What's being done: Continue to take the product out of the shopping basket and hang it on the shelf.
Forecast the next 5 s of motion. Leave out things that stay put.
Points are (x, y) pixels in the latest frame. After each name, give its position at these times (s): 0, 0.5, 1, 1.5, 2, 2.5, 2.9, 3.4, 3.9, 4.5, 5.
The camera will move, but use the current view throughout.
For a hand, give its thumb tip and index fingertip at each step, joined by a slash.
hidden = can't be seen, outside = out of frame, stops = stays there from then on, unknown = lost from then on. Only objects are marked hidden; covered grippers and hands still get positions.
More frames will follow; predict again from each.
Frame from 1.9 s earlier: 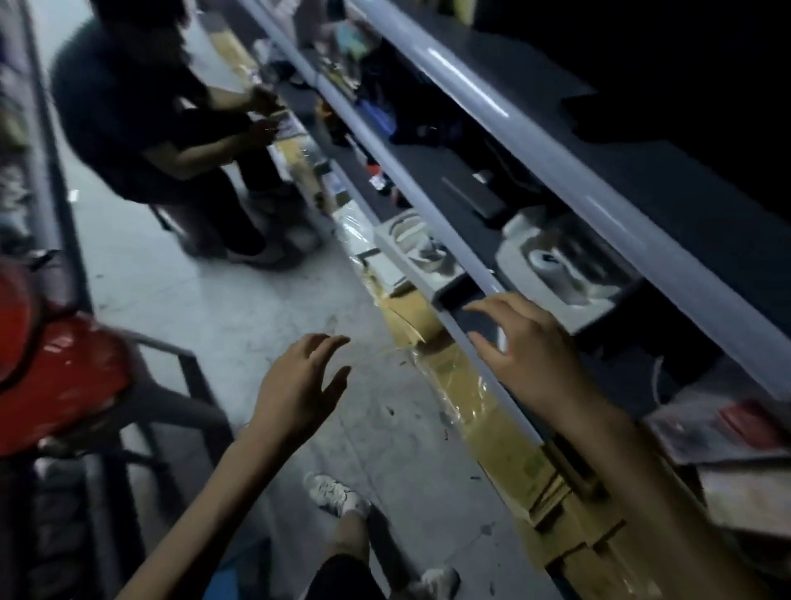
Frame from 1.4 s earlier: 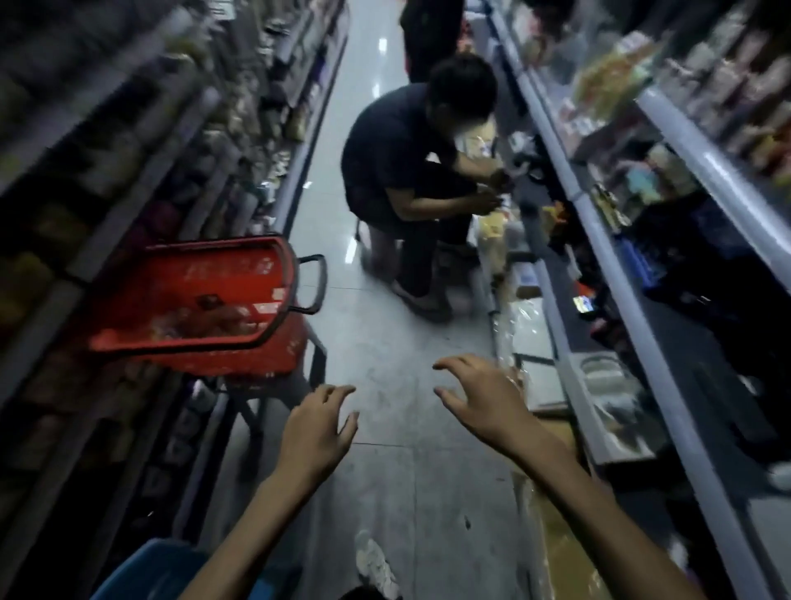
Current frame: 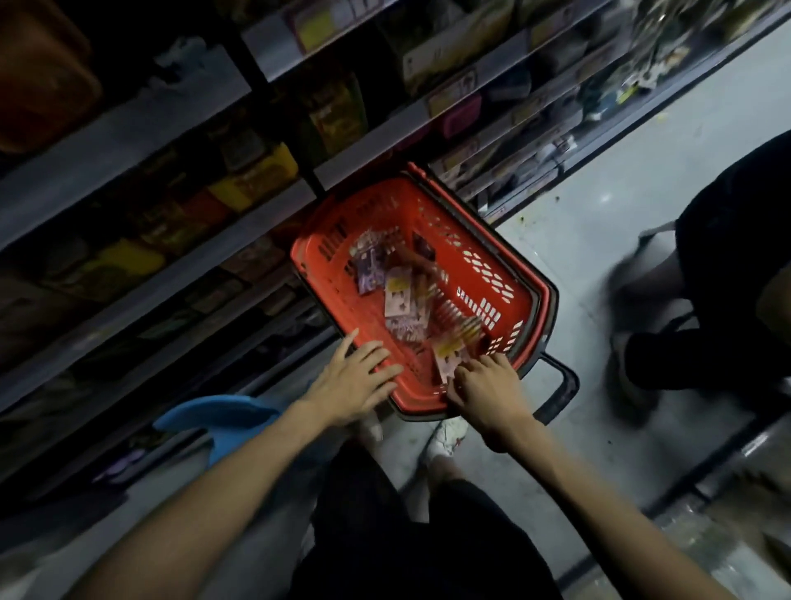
pink scissors pack: (454, 355) (449, 324) (447, 328) (407, 308) (394, 252) (395, 252) (393, 250) (367, 247) (402, 227) (497, 236) outside
teal scissors pack: hidden hidden hidden hidden (462, 323) (448, 329) (442, 327) (417, 292) (438, 266) (549, 308) outside
left hand: (388, 383)/(387, 373) (387, 323)/(380, 319) (382, 311)/(379, 310) (377, 321)/(408, 285) (383, 281)/(376, 292) (385, 281)/(378, 291) (385, 280)/(379, 289) (366, 265)/(365, 270) (416, 261)/(418, 253) (514, 311)/(516, 269) outside
right hand: (452, 383)/(470, 392) (424, 351)/(435, 346) (441, 339)/(451, 341) (411, 303)/(415, 306) (440, 330)/(450, 340) (446, 335)/(478, 336) (444, 336)/(462, 336) (441, 308)/(440, 300) (461, 282)/(468, 262) (691, 287)/(646, 278) outside

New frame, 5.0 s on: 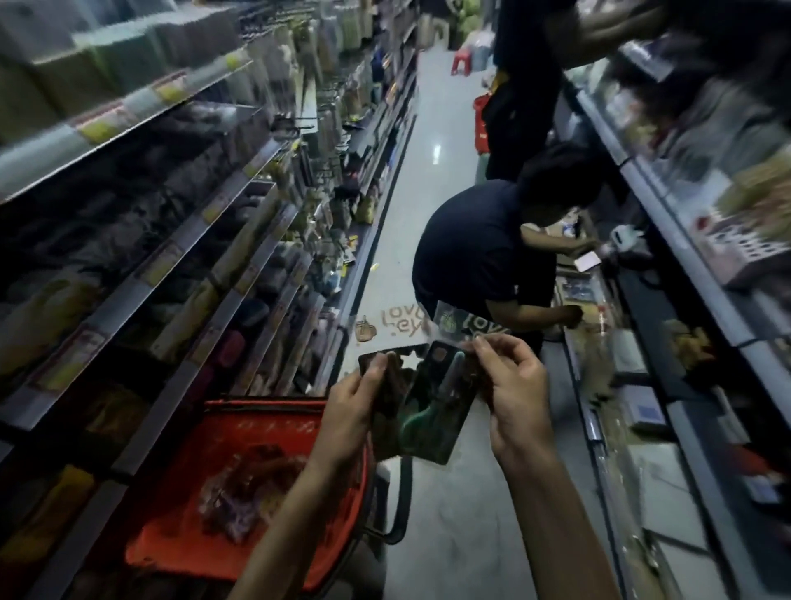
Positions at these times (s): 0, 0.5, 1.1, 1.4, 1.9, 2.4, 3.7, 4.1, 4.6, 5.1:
pink scissors pack: (389, 377) (563, 423) outside hidden hidden hidden hidden hidden hidden hidden
teal scissors pack: (442, 390) outside hidden hidden hidden hidden hidden hidden hidden hidden
left hand: (383, 358)/(400, 382) (543, 380)/(559, 380) outside unknown
right hand: (471, 343)/(473, 340) (786, 475)/(765, 533) unknown

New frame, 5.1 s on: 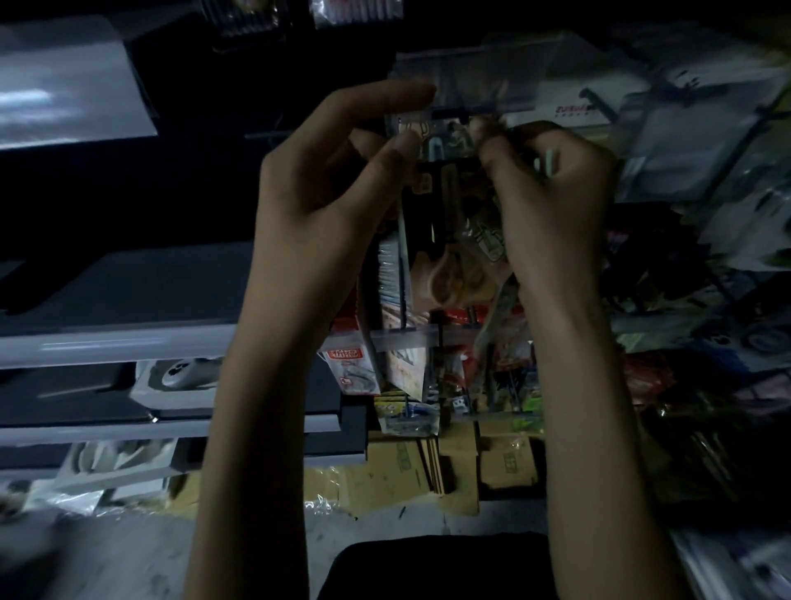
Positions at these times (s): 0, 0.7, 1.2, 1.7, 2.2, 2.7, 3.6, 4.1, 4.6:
pink scissors pack: (452, 220) (455, 218) (445, 229) (448, 217) (444, 205) (436, 177) (438, 167) (442, 163) (440, 156)
teal scissors pack: (498, 303) (498, 320) (497, 316) (508, 333) (487, 329) (475, 291) (485, 263) (472, 273) (464, 271)
left hand: (407, 146)/(420, 104) (391, 177)/(409, 138) (416, 234)/(409, 201) (422, 252)/(400, 216) (417, 284)/(396, 237) (410, 235)/(402, 198) (408, 216)/(394, 205) (423, 222)/(413, 206) (415, 216)/(407, 198)
right hand: (485, 123)/(479, 172) (488, 138)/(481, 178) (490, 144)/(485, 209) (478, 219)/(491, 231) (468, 229)/(483, 235) (462, 191)/(482, 200) (456, 188)/(483, 205) (460, 195)/(481, 196) (441, 184)/(477, 200)

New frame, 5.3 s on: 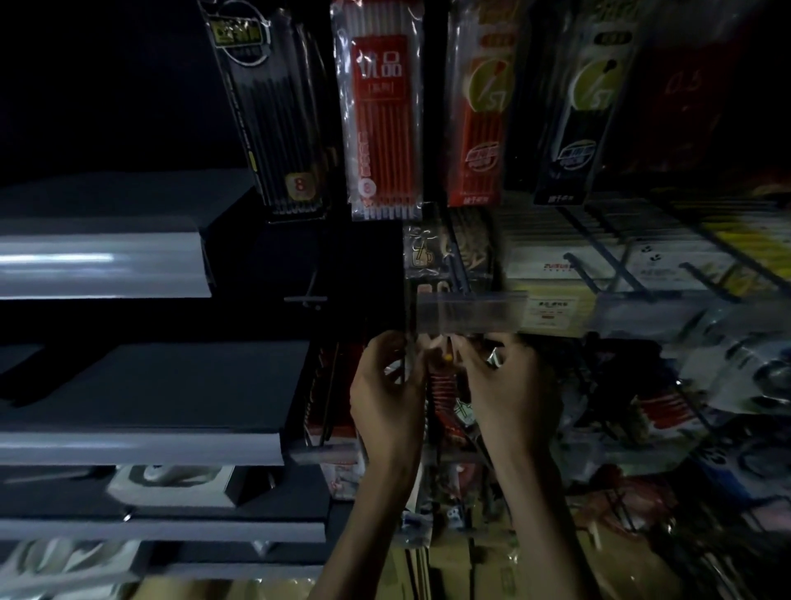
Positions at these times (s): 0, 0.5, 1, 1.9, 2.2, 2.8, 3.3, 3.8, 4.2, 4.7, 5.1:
teal scissors pack: (470, 411) (520, 475) (474, 587) (464, 525) (479, 478) (476, 417) (464, 377) (465, 379) (462, 372) (454, 367) (454, 362)
left hand: (424, 347)/(409, 332) (420, 389)/(398, 366) outside/(440, 588) (394, 497)/(404, 475) (425, 424)/(424, 419) (420, 308)/(444, 301) (424, 318)/(453, 286) (414, 330)/(451, 290) (424, 352)/(451, 323) (420, 392)/(413, 372) (414, 400)/(412, 374)
right hand: (458, 329)/(479, 335) (564, 375)/(537, 399) (537, 452)/(511, 483) (475, 483)/(464, 473) (498, 426)/(483, 428) (500, 365)/(497, 364) (490, 308)/(479, 316) (482, 308)/(476, 314) (479, 310)/(478, 311) (477, 308)/(483, 314) (478, 369)/(504, 339)

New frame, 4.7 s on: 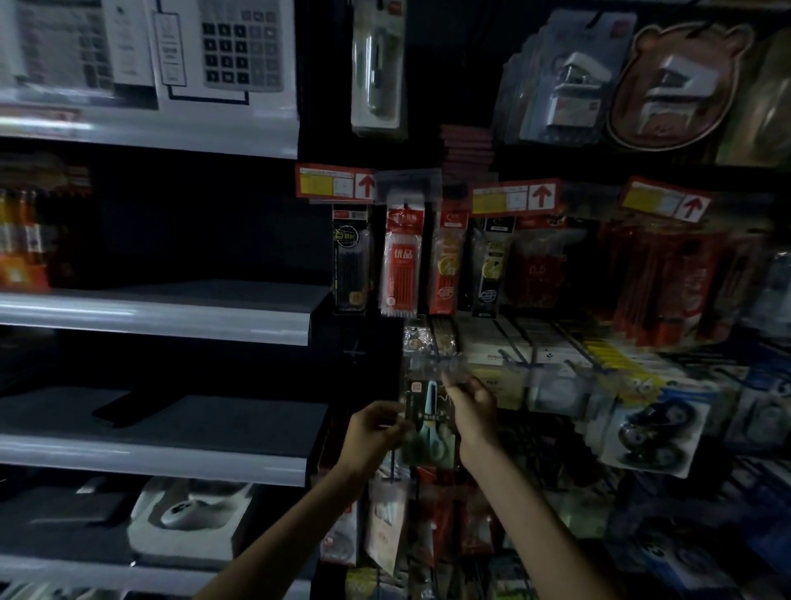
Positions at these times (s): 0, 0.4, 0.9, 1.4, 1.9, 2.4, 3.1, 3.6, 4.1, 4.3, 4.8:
teal scissors pack: (430, 414) (430, 410) (429, 393) (428, 386) (428, 383) (427, 382) (426, 385) (426, 385) hidden hidden hidden
left hand: (408, 424)/(404, 412) (404, 428)/(404, 412) (406, 413)/(407, 392) (410, 405)/(400, 390) (410, 411)/(406, 399) (410, 412)/(405, 401) (407, 420)/(402, 415) (310, 559)/(308, 531) outside outside unknown
right hand: (444, 372)/(448, 376) (444, 409)/(460, 392) (428, 411)/(458, 376) (430, 409)/(459, 388) (431, 402)/(447, 401) (433, 403)/(452, 397) (440, 421)/(462, 400) (351, 534)/(355, 495) outside outside outside

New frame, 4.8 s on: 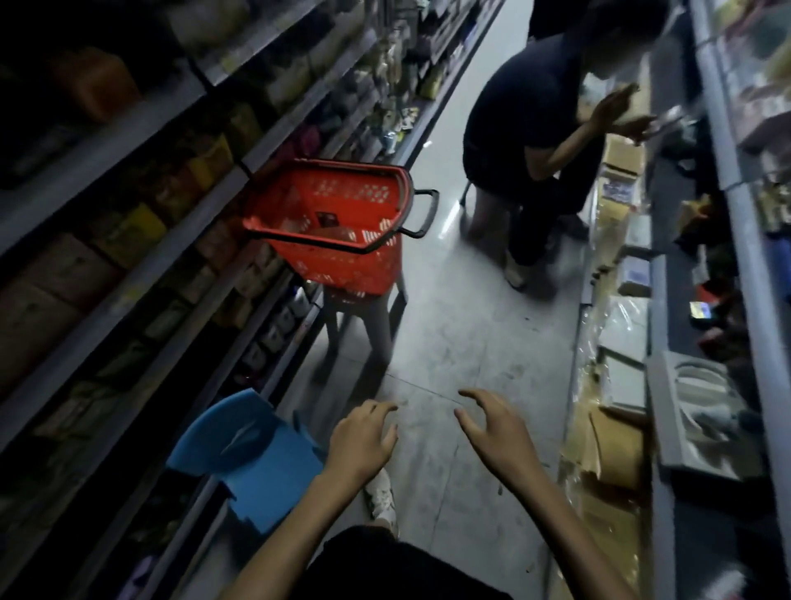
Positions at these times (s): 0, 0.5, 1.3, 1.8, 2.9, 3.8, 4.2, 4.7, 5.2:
purple scissors pack: hidden hidden (332, 254) (332, 254) (329, 254) (318, 213) (323, 206) (325, 210) (345, 205)
purple scissors pack: hidden hidden hidden hidden (339, 249) (315, 216) (312, 209) (295, 205) (298, 202)
left hand: (397, 427)/(398, 406) (366, 278)/(359, 252) (367, 249)/(364, 252) (316, 225)/(307, 244) (311, 232)/(307, 246) (318, 232)/(317, 204) (307, 210)/(306, 216) (304, 209)/(298, 205) (303, 207)/(298, 204)
right hand: (460, 415)/(462, 398) (413, 306)/(413, 297) (377, 223)/(389, 230) (371, 230)/(379, 234) (339, 258)/(344, 261) (333, 211)/(336, 210) (331, 187)/(330, 209) (327, 212)/(334, 210) (347, 197)/(346, 196)

